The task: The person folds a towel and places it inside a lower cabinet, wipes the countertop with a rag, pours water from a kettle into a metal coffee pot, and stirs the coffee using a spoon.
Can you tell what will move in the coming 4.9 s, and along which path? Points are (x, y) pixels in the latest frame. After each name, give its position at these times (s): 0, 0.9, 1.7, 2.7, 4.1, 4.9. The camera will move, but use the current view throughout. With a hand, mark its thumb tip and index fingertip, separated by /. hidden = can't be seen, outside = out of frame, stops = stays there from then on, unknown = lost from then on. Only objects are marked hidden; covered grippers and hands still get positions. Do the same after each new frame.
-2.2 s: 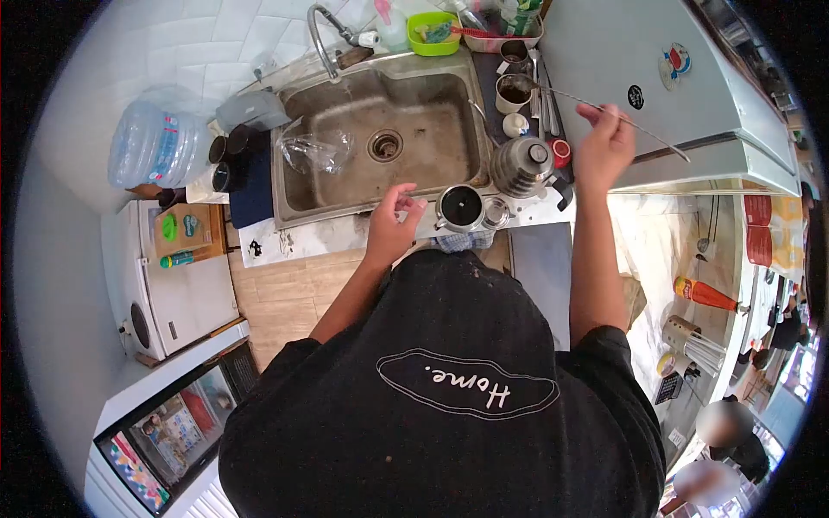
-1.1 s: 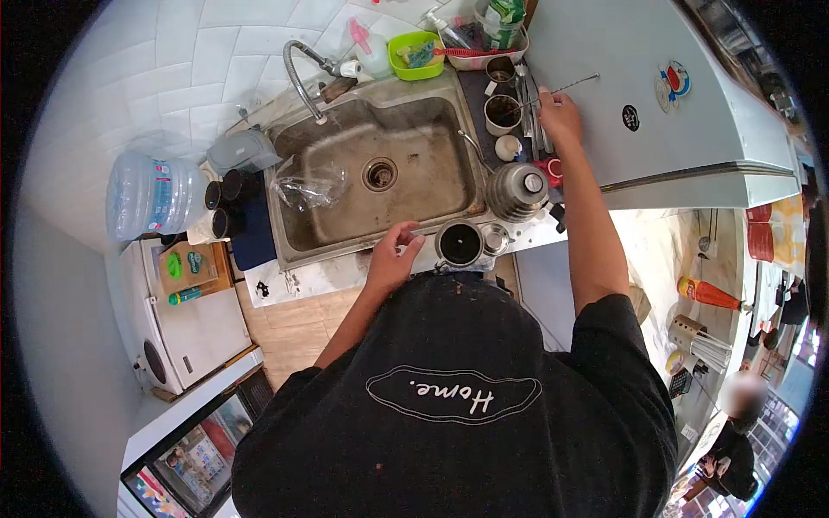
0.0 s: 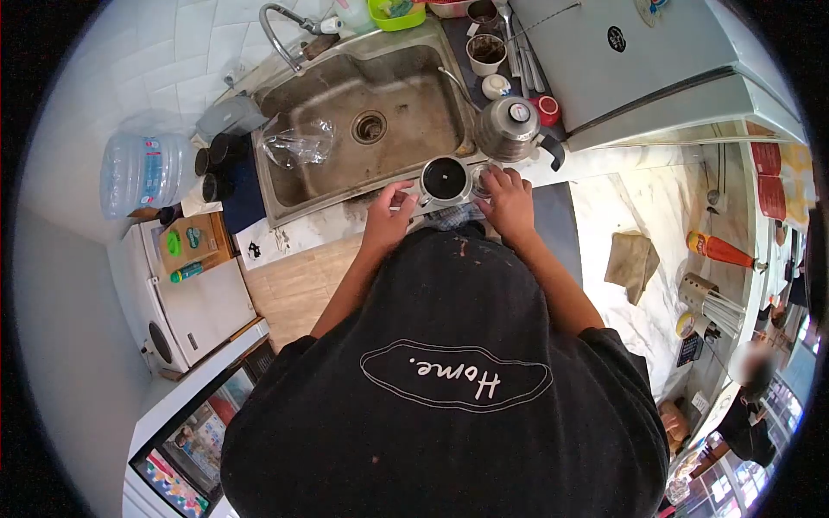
round metal lid: (483, 179) (482, 192) (483, 194) (443, 179) stops
olive-brown rag: (631, 264) (631, 264) (631, 264) (631, 264) (633, 260) (660, 200)
left hand: (414, 197)/(412, 185) (412, 218)/(409, 206) (417, 228)/(414, 216) (422, 211)/(417, 201) (565, 255)/(564, 239) (534, 254)/(532, 244)
right hand: (481, 201)/(486, 173) (484, 212)/(482, 178) (485, 216)/(487, 183) (462, 209)/(452, 168) (622, 267)/(648, 269) (646, 211)/(659, 206)

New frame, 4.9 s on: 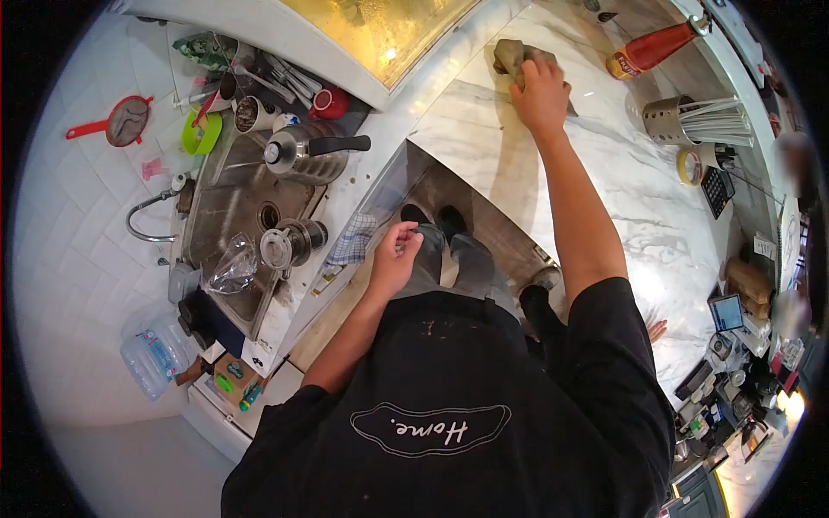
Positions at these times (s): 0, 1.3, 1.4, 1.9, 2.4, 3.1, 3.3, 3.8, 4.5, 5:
olive-brown rag: (521, 61) (338, 195) (329, 202) (329, 216) (338, 289) (257, 300) (251, 307) (265, 320) (276, 295) (274, 302)
left hand: (420, 236)/(417, 226) (355, 291)/(351, 284) (353, 294)/(350, 286) (341, 300)/(337, 294) (318, 327)/(317, 322) (288, 382)/(287, 376) (291, 382)/(289, 375) (291, 382)/(289, 375) (289, 381)/(288, 374) (295, 385)/(295, 380)
right hand: (517, 86)/(525, 68) (357, 215)/(339, 196) (348, 220)/(330, 203) (360, 221)/(341, 207) (366, 281)/(352, 263) (278, 304)/(266, 290) (266, 300)/(254, 283) (279, 314)/(257, 304) (293, 291)/(281, 274) (288, 297)/(273, 284)

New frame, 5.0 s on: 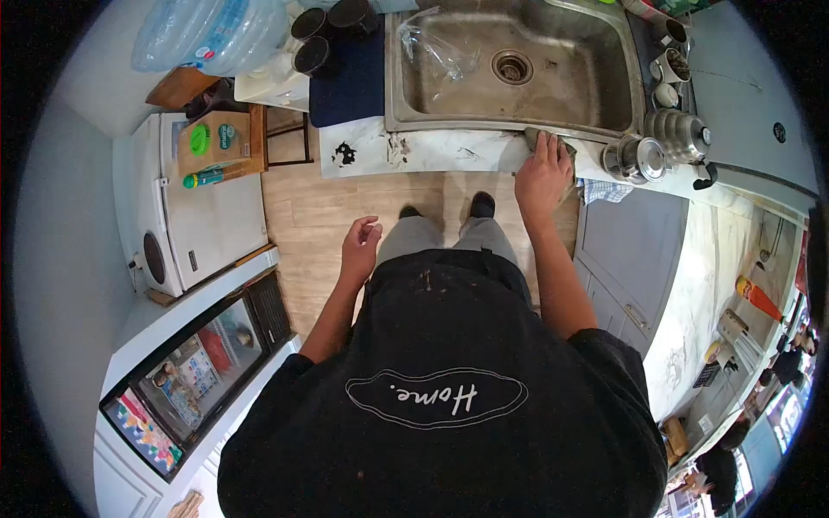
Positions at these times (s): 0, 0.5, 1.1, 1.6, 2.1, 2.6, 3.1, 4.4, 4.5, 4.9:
olive-brown rag: (548, 153) (481, 149) (358, 157) (315, 158) (357, 137) (336, 151) (320, 147) (513, 149) (541, 146) (562, 145)
left hand: (379, 226)/(377, 219) (334, 230)/(335, 223) (277, 227)/(280, 222) (273, 231)/(275, 226) (273, 226)/(276, 221) (269, 221)/(272, 217) (267, 219)/(270, 215) (340, 192)/(340, 184) (357, 189)/(357, 180) (393, 185)/(392, 178)
right hand: (535, 158)/(544, 134) (469, 153)/(471, 133) (348, 158)/(346, 141) (312, 162)/(314, 145) (367, 132)/(375, 122) (345, 177)/(332, 160) (330, 172)/(318, 151) (512, 170)/(509, 150) (539, 168)/(539, 147) (552, 164)/(567, 143)

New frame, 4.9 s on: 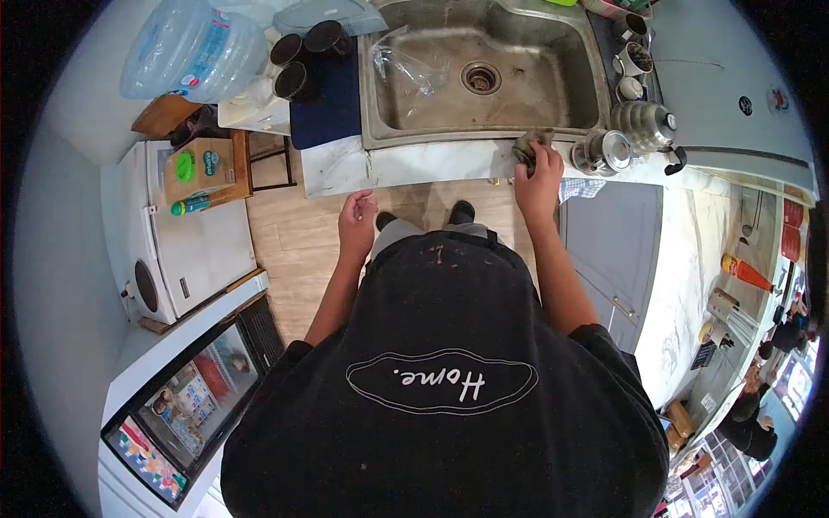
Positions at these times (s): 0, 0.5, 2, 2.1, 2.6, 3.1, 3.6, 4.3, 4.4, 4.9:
olive-brown rag: (531, 148) (536, 149) (297, 179) (306, 175) (304, 179) (348, 181) (284, 203) (343, 181) (315, 185) (380, 191)
left hand: (373, 200)/(372, 193) (356, 204)/(353, 197) (249, 233)/(252, 228) (247, 233)/(248, 229) (251, 219)/(253, 214) (248, 221)/(250, 215) (255, 220)/(259, 214) (258, 219)/(262, 212) (261, 218)/(265, 211) (277, 212)/(281, 206)
right hand: (523, 167)/(535, 145) (528, 162)/(546, 145) (300, 188)/(303, 170) (307, 180)/(312, 160) (307, 193)/(306, 175) (353, 201)/(349, 172) (294, 215)/(286, 197) (351, 198)/(343, 177) (325, 203)/(314, 183) (389, 200)/(399, 172)

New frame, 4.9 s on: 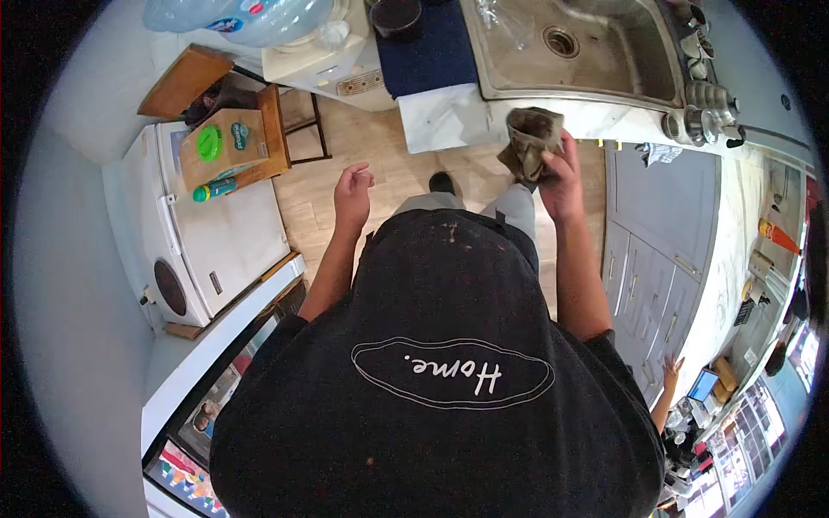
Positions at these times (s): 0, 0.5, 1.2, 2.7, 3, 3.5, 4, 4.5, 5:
olive-brown rag: (531, 142) (597, 130) (607, 67) (593, 53) (556, 38) (526, 63) (534, 65) stops
left hand: (365, 172)/(367, 166) (446, 144)/(442, 137) (513, 147)/(504, 139) (455, 104)/(450, 97) (459, 115)/(452, 109) (439, 145)/(431, 141) (464, 111)/(458, 104) (584, 116)/(577, 107) (688, 142)/(680, 131)
right hand: (549, 152)/(548, 124) (626, 127)/(621, 118) (620, 95)/(622, 74) (607, 50)/(603, 50) (579, 49)/(575, 28) (547, 82)/(537, 73) (606, 70)/(608, 50) (733, 140)/(741, 117) (714, 148)/(720, 114)

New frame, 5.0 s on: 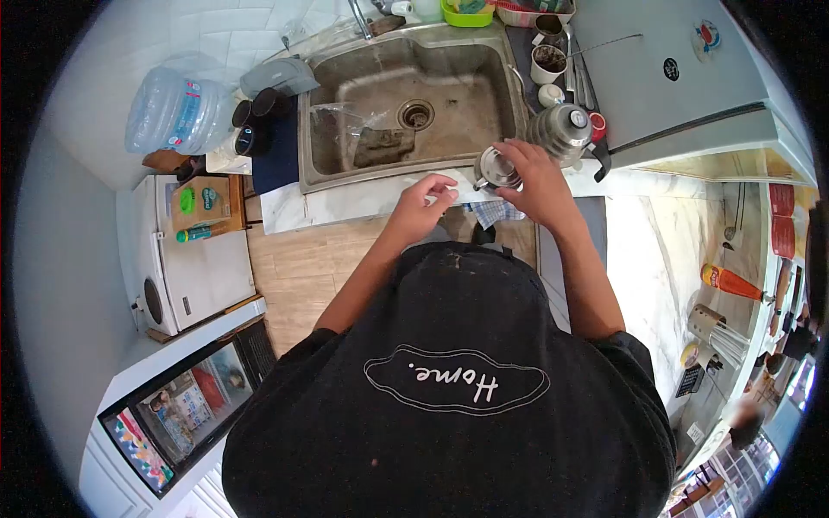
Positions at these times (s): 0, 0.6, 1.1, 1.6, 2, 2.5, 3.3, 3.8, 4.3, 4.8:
round metal lid: (500, 164) (544, 178) (536, 186) stops
steel gooseneck kettle: (560, 133) (560, 133) (560, 133) (560, 133) (560, 133) (559, 136) (620, 173) (600, 150) (590, 135) (581, 138)
left hand: (453, 195)/(454, 185) (472, 190)/(467, 179) (456, 194)/(452, 182) (455, 190)/(453, 178) (453, 190)/(451, 179) (452, 191)/(450, 178) (469, 184)/(465, 169) (479, 192)/(475, 178) stops
right hand: (505, 190)/(501, 143) (536, 201)/(547, 166) (535, 208)/(541, 182) (539, 203)/(546, 178) (596, 161)/(615, 156) (584, 144)/(595, 153) (637, 183)/(663, 170) (607, 170)/(617, 148) (592, 167)/(596, 145) (585, 171)/(583, 141)

